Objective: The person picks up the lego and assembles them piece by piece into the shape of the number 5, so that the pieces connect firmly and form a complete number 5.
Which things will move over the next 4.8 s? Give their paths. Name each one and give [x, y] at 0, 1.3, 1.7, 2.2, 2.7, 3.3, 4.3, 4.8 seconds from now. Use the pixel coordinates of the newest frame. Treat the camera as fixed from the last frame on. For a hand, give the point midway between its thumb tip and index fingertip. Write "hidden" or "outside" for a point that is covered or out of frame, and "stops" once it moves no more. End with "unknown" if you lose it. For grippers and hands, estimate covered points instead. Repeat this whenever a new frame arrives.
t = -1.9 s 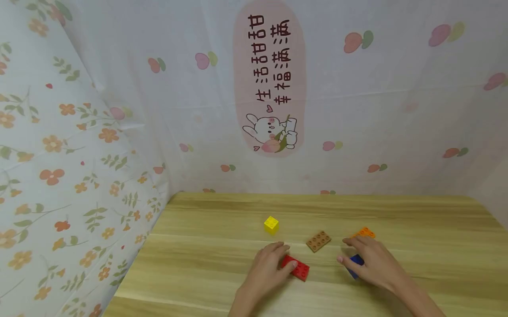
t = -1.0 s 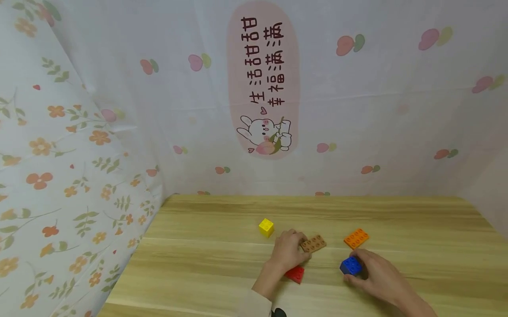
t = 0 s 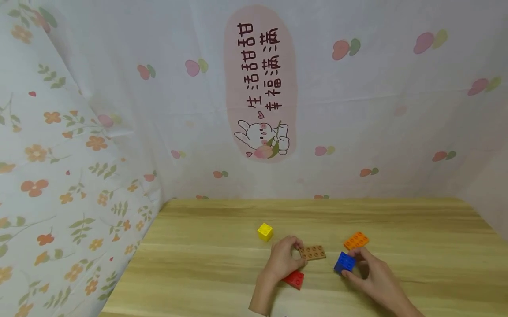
blue square lego brick: [344, 263] [322, 244] [321, 245] [319, 247] [317, 247] stops
right hand: [347, 266] [326, 245] [323, 245] [322, 247] [320, 247] stops

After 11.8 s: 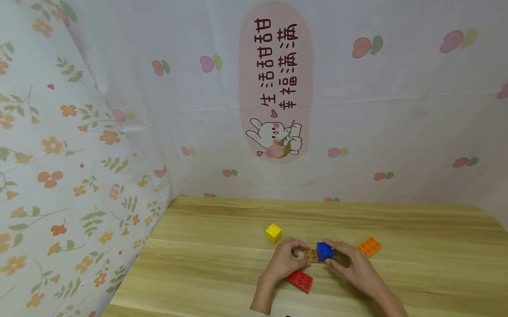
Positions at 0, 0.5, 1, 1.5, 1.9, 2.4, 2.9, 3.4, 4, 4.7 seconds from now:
red flat lego plate: [300, 280] [300, 280] [300, 280] [300, 280] [299, 280] [299, 280] [299, 280] [305, 280] [314, 271] [321, 250]
right hand: [327, 252] [327, 244] [310, 265] [307, 287] [308, 291] [308, 289] [309, 288] [313, 284] [323, 270] [333, 252]

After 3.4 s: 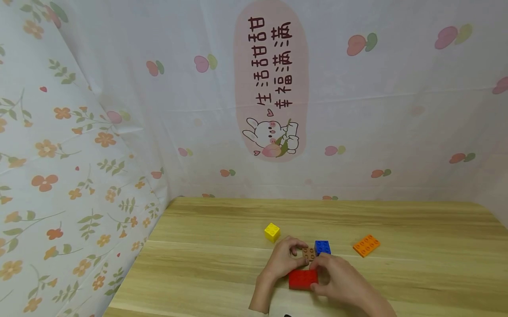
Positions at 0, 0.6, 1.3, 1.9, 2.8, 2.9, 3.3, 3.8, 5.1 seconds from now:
red flat lego plate: [303, 279] [312, 269] [320, 249] [320, 243] stops
left hand: [312, 256] [310, 255] [311, 257] [313, 258] [312, 245] stops
right hand: [312, 283] [322, 269] [331, 251] [332, 243] stops

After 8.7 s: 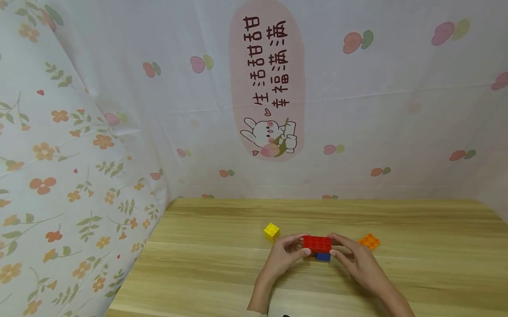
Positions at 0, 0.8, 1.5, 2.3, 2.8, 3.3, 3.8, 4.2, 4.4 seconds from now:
yellow square lego brick: [271, 232] [271, 232] [271, 232] [272, 232] [272, 233] [274, 231] [280, 229] [287, 229] [288, 228]
left hand: [312, 243] [312, 243] [310, 242] [277, 229] [276, 234] [278, 232] [282, 229] [287, 229] [288, 230]

